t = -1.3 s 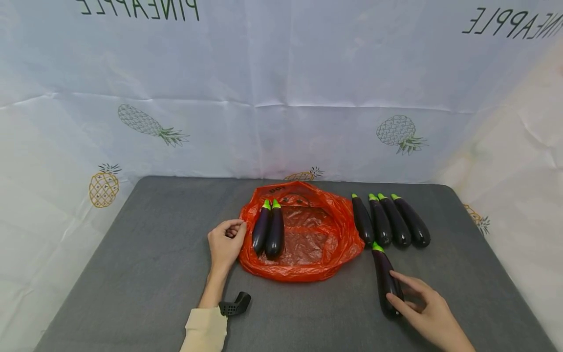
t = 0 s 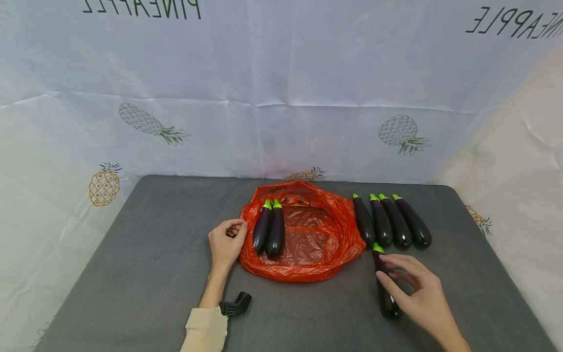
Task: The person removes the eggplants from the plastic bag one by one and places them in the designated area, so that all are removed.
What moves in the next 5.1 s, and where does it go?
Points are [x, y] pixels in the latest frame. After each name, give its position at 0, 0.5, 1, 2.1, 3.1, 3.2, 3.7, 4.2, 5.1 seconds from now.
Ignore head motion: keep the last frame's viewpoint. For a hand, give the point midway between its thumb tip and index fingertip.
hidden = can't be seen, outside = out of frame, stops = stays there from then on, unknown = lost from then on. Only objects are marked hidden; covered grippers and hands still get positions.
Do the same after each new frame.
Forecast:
right hand: [381, 270] [358, 253] [333, 237] [277, 226] [277, 230] [276, 231] stops

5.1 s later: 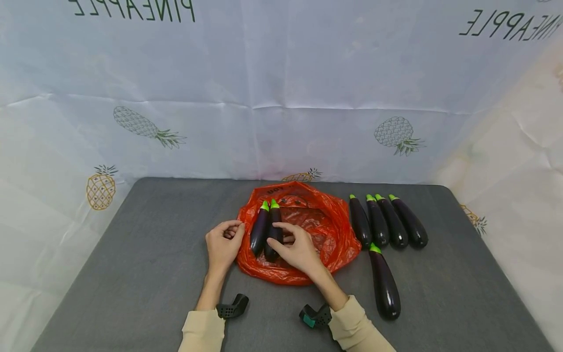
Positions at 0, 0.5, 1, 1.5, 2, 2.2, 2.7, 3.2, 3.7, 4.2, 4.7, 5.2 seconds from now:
dark purple eggplant with green stem: [274, 232] [276, 232] [275, 232] [276, 232] [274, 234] [279, 232] [283, 235] [293, 238] [307, 244] [321, 247] [336, 251] [356, 260]
right hand: [269, 235] [271, 235] [271, 235] [271, 235] [270, 239] [274, 238] [280, 242] [291, 247] [306, 254] [321, 259] [336, 264] [359, 272]

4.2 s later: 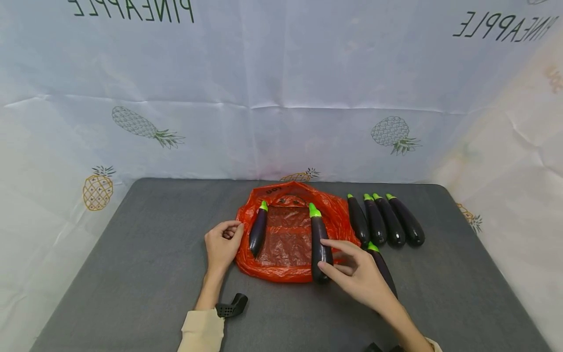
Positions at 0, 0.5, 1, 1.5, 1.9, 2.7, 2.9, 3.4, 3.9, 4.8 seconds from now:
dark purple eggplant with green stem: [320, 245] [335, 249] [355, 258] [389, 263] [407, 277] [405, 284] stops
right hand: [320, 257] [335, 262] [358, 269] [395, 276] [415, 287] [410, 294] [408, 292] [407, 290] [406, 288] [405, 278]

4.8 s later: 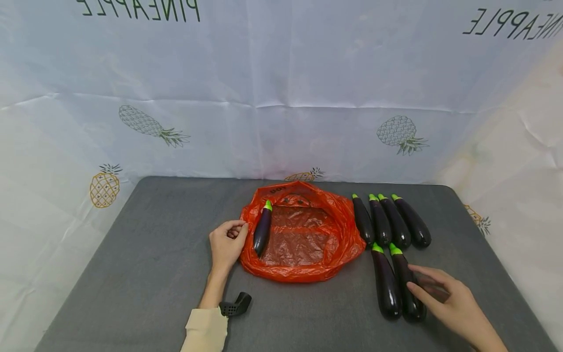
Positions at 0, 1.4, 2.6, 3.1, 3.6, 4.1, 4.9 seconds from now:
right hand: [411, 280] [341, 250] [281, 237] [264, 237] [262, 234] [257, 235] [254, 236]

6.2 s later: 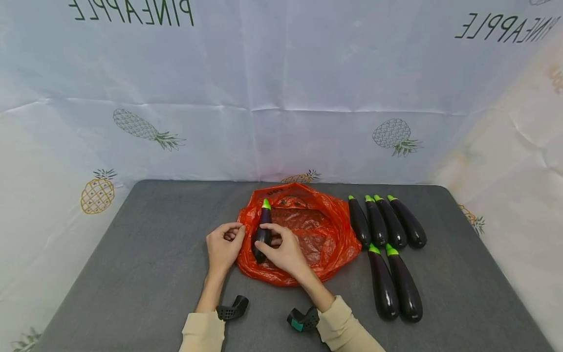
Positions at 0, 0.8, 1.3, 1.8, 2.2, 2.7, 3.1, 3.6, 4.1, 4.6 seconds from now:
dark purple eggplant with green stem: [263, 232] [264, 232] [266, 231] [271, 234] [276, 238] [290, 245] [300, 249] [312, 253] [323, 252] [343, 256]
right hand: [256, 237] [258, 236] [260, 235] [266, 240] [271, 246] [287, 255] [296, 261] [312, 267] [326, 267] [344, 270]

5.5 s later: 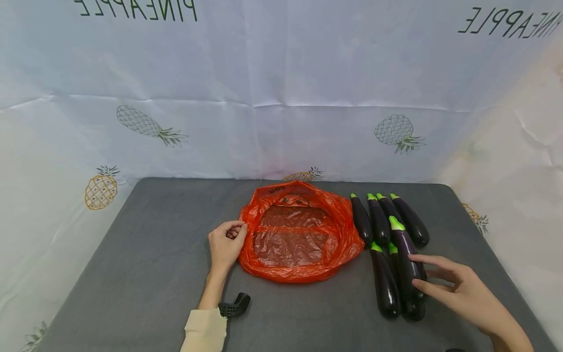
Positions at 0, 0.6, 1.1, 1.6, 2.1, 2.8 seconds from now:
dark purple eggplant with green stem: [408, 260] [432, 271] [432, 279] stops
right hand: [416, 273] [439, 282] [438, 288] [435, 290] stops

